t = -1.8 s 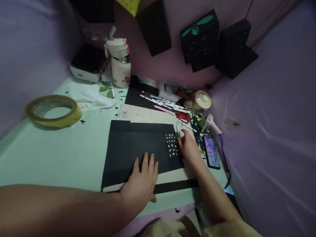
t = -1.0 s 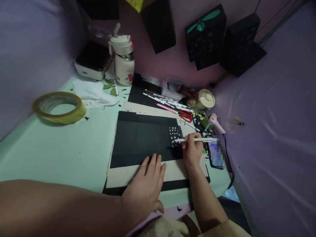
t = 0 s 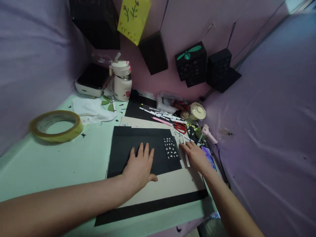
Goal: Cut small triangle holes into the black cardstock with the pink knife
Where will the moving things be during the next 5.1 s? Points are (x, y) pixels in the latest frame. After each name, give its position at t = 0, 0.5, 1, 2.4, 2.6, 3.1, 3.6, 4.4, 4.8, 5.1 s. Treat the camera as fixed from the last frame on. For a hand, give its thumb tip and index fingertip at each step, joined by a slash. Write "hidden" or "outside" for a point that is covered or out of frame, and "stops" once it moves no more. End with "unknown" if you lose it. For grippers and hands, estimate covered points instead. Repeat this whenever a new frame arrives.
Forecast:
black cardstock with cut-out holes: (145, 151) (145, 151) (143, 160) stops
pink craft knife: (162, 122) (162, 122) (158, 118) (169, 140) (168, 139) stops
left hand: (157, 177)/(153, 149) (156, 179)/(151, 155) (153, 178)/(152, 158) (154, 186)/(154, 164) (155, 187)/(154, 163) (158, 183)/(155, 167) stops
right hand: (187, 150)/(180, 145) (182, 127)/(179, 124) (161, 120)/(160, 120) (161, 139)/(160, 140) (158, 142)/(159, 141) (160, 142)/(165, 143) (159, 143)/(164, 145) stops

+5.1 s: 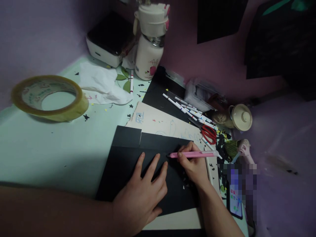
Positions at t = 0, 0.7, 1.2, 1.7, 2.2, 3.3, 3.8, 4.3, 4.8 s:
pink craft knife: (193, 155) (194, 153) (194, 155) (193, 156) (193, 155) (192, 156) (193, 156) (195, 154) (219, 166)
right hand: (177, 151)/(184, 155) (180, 149)/(187, 155) (180, 152)/(186, 156) (178, 153)/(184, 157) (178, 152)/(185, 156) (178, 154)/(184, 158) (178, 152)/(185, 157) (180, 149)/(187, 155) (204, 152)/(205, 159)

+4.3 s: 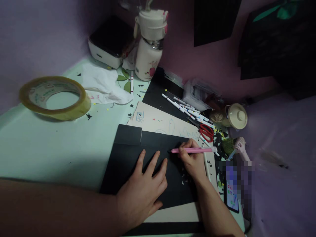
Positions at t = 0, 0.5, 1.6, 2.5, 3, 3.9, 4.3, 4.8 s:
pink craft knife: (193, 151) (215, 161) (190, 171) (190, 172) (184, 177) (190, 176) (188, 175) (185, 179)
left hand: (166, 203)/(166, 176) (165, 202)/(166, 176) (166, 202)/(167, 175) (164, 162)/(163, 144) stops
right hand: (179, 146)/(186, 152) (202, 148)/(203, 155) (175, 154)/(177, 160) (175, 155)/(176, 161) (172, 156)/(173, 162) (175, 156)/(177, 162) (173, 156)/(175, 161) (172, 157)/(173, 164)

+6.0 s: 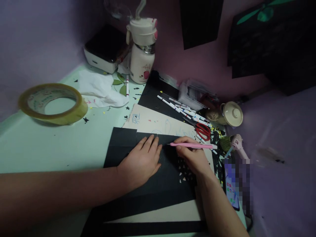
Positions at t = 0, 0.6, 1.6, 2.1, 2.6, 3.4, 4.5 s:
pink craft knife: (192, 145) (189, 151) (187, 147) (184, 141) stops
right hand: (177, 144)/(176, 145) (171, 152)/(176, 153) (170, 150)/(175, 151) (170, 147)/(170, 148) stops

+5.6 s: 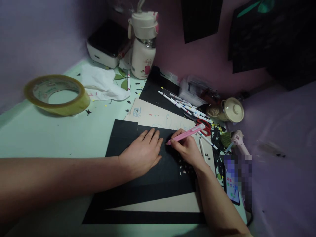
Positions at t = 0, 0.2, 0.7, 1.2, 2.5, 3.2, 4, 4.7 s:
pink craft knife: (186, 134) (186, 134) (190, 135) (190, 152) (189, 159) stops
right hand: (171, 140)/(171, 141) (171, 139)/(172, 140) (174, 138)/(177, 141) (174, 143)/(175, 145) (173, 147)/(174, 152) stops

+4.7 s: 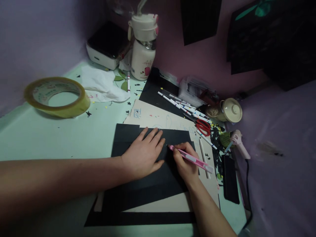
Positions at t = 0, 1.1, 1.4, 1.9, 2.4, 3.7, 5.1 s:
pink craft knife: (190, 159) (190, 156) (190, 155) (191, 153) (193, 153) (193, 153) (180, 154)
right hand: (175, 148)/(175, 151) (174, 148)/(173, 151) (174, 148)/(173, 151) (175, 147)/(176, 152) (176, 146)/(177, 152) (177, 145)/(177, 151) (170, 145)/(166, 143)

